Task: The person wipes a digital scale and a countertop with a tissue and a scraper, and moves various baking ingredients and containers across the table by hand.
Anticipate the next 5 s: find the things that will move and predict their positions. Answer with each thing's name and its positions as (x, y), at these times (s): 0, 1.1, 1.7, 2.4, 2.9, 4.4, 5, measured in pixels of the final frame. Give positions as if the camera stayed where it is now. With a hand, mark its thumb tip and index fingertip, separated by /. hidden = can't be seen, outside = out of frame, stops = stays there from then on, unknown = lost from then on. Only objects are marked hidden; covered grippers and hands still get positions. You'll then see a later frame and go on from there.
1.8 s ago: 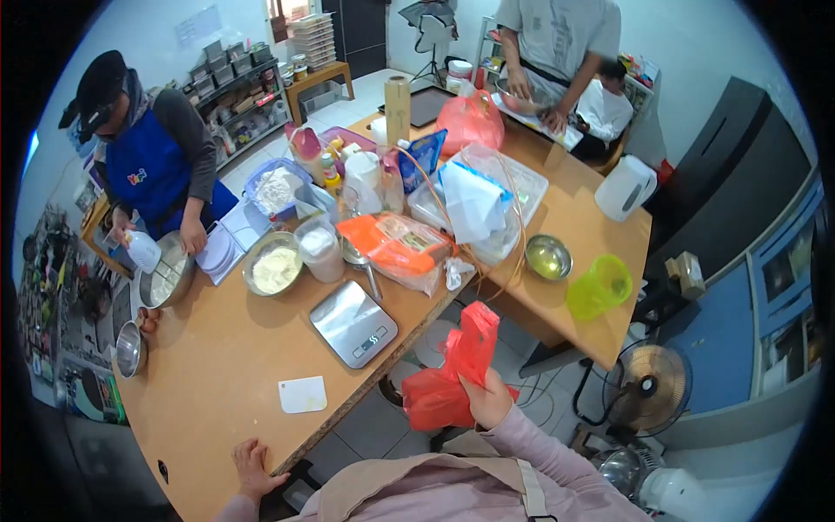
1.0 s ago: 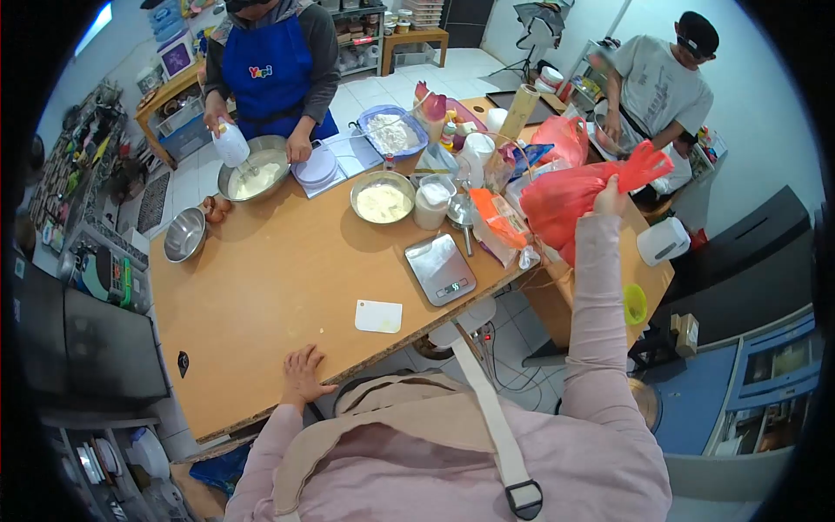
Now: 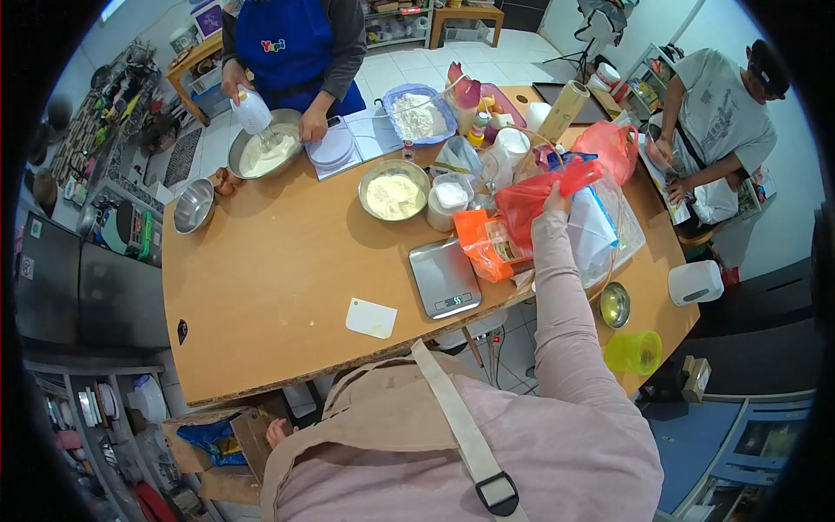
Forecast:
red plastic bag: (532, 201) (510, 208) (527, 205) stops
white plastic dough scraper: (370, 318) (370, 318) (360, 317) (347, 309) (242, 341) (315, 301) (328, 291)
white tissue: (590, 230) (590, 230) (590, 230) (590, 230) (590, 230) (587, 232) (460, 247)
left hand: (296, 429)/(282, 420) (300, 455)/(292, 450) (300, 434)/(286, 428) (254, 468)/(242, 464) (219, 508)/(209, 508) (310, 317)/(309, 313) (301, 298)/(305, 291)
right hand: (554, 179)/(556, 180) (526, 210)/(533, 195) (372, 335)/(370, 295) (337, 320)/(349, 303) (229, 349)/(235, 334) (579, 250)/(582, 258) (471, 272)/(466, 268)

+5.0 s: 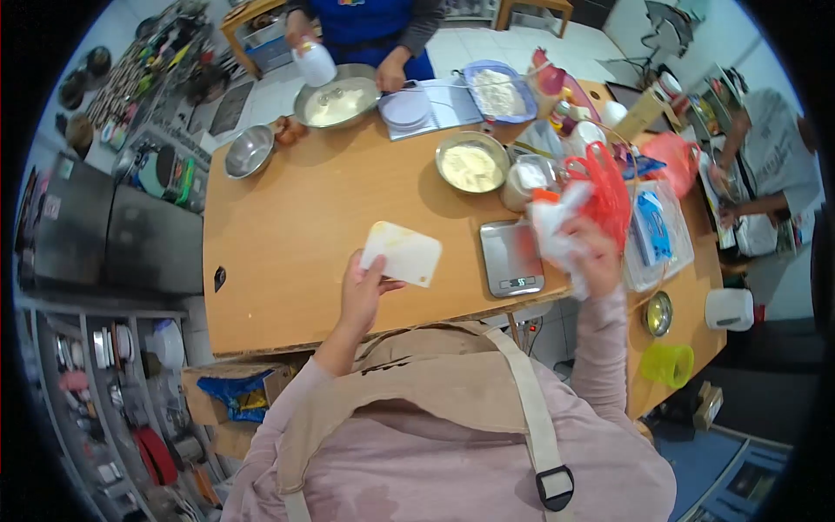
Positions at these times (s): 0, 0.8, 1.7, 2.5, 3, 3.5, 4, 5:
white plastic dough scraper: (402, 253) (373, 285) (331, 296) (291, 300) (270, 276) (310, 290) (295, 256) (241, 286)
white tissue: (558, 228) (377, 282) (331, 310) (284, 309) (280, 317) (281, 277) (299, 281) (369, 275)
left hand: (380, 256)/(382, 249) (362, 290)/(375, 283) (305, 308)/(321, 302) (265, 297)/(273, 301) (235, 267)/(244, 271) (272, 266)/(281, 275) (246, 245)/(257, 253) (227, 276)/(232, 282)
right hand: (569, 255)/(564, 250) (369, 248)/(376, 258) (318, 271)/(331, 280) (277, 296)/(279, 296) (278, 307)/(285, 309) (295, 271)/(283, 269) (301, 308)/(292, 309) (383, 267)/(384, 258)

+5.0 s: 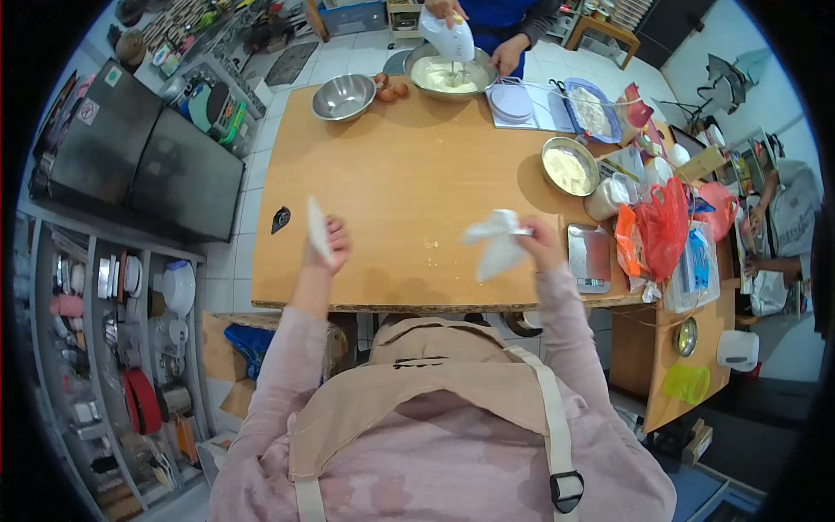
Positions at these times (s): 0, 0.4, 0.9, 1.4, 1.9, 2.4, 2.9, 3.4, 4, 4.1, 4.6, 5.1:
white plastic dough scraper: (317, 230) (245, 358) (234, 363) (232, 409) (232, 390) (240, 427) (241, 424) (243, 435) (245, 435) (248, 439) (253, 448) (252, 441)
white tissue: (497, 241) (515, 279) (498, 281) (321, 269) (504, 251) (316, 230) (453, 231) (331, 206) (387, 183) (369, 194) (310, 236) (305, 266)
left hand: (319, 211)/(326, 218) (239, 340)/(245, 345) (229, 348)/(232, 349) (223, 396)/(228, 394) (223, 374)/(227, 375) (230, 411)/(233, 412) (229, 408)/(233, 409) (230, 420)/(236, 421) (227, 422)/(235, 422) (230, 426)/(239, 425) (236, 437)/(245, 436) (233, 428)/(243, 427)
right hand: (514, 237)/(516, 229) (541, 270)/(538, 264) (489, 304)/(502, 275) (329, 299)/(330, 259) (484, 274)/(507, 248) (314, 245)/(326, 217) (432, 253)/(460, 229) (333, 225)/(347, 197) (391, 186)/(388, 179) (373, 195)/(369, 187) (313, 233)/(303, 236) (305, 263)/(300, 260)

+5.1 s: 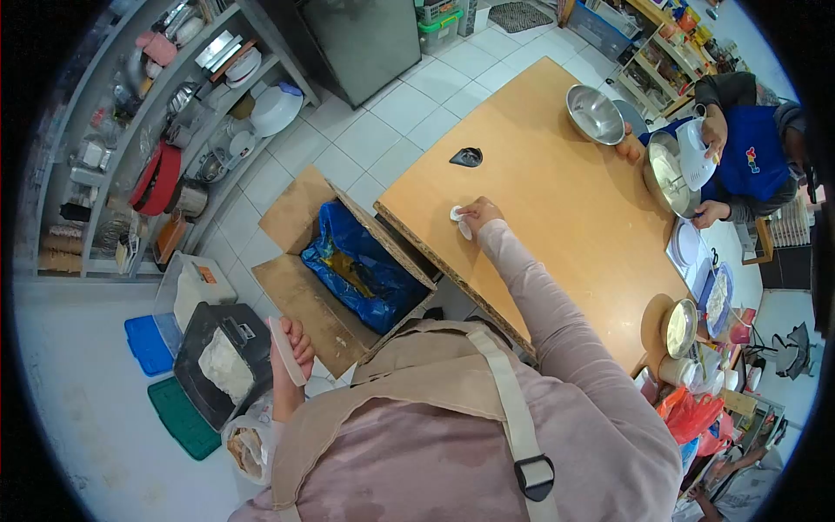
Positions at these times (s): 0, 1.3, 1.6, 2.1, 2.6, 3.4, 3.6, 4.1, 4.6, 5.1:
white plastic dough scraper: (286, 351) (279, 397) (284, 393) (293, 373) (286, 383) (291, 395) (296, 381) (308, 365) (308, 364) (388, 336)
white tissue: (461, 221) (398, 192) (442, 231) (533, 235) (457, 203) (455, 240) (482, 267) (536, 268) (478, 274) (587, 340)
left hand: (271, 322)/(286, 331) (262, 374)/(275, 380) (265, 367)/(280, 374) (276, 344)/(293, 354) (266, 356)/(283, 364) (273, 370)/(288, 377) (281, 353)/(296, 361) (301, 334)/(311, 345) (310, 341)/(312, 343) (398, 313)/(400, 316)
right hand: (464, 219)/(461, 212) (403, 197)/(402, 190) (443, 228)/(438, 226) (530, 233)/(529, 228) (456, 204)/(462, 197) (467, 236)/(454, 235) (489, 260)/(478, 260) (532, 267)/(530, 260) (475, 265)/(473, 262) (571, 331)/(572, 328)

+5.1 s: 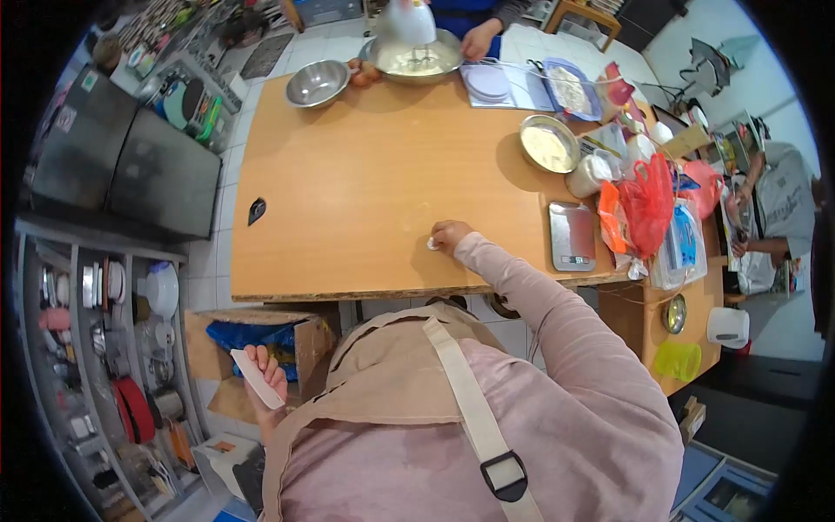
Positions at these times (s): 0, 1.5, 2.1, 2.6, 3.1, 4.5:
white plastic dough scraper: (257, 378) (375, 324) (375, 342) (445, 232) (561, 190) (532, 185)
white tissue: (433, 243) (549, 184) (555, 181) stops
left hand: (248, 358)/(253, 359) (365, 295)/(373, 304) (359, 315)/(370, 323) (412, 231)/(416, 230) (399, 234)/(356, 223) (417, 288)/(380, 270)
right hand: (437, 246)/(435, 244) (551, 192)/(544, 183) (555, 194)/(552, 181) (471, 254)/(460, 242) (564, 206)/(563, 201) (549, 197)/(546, 186)

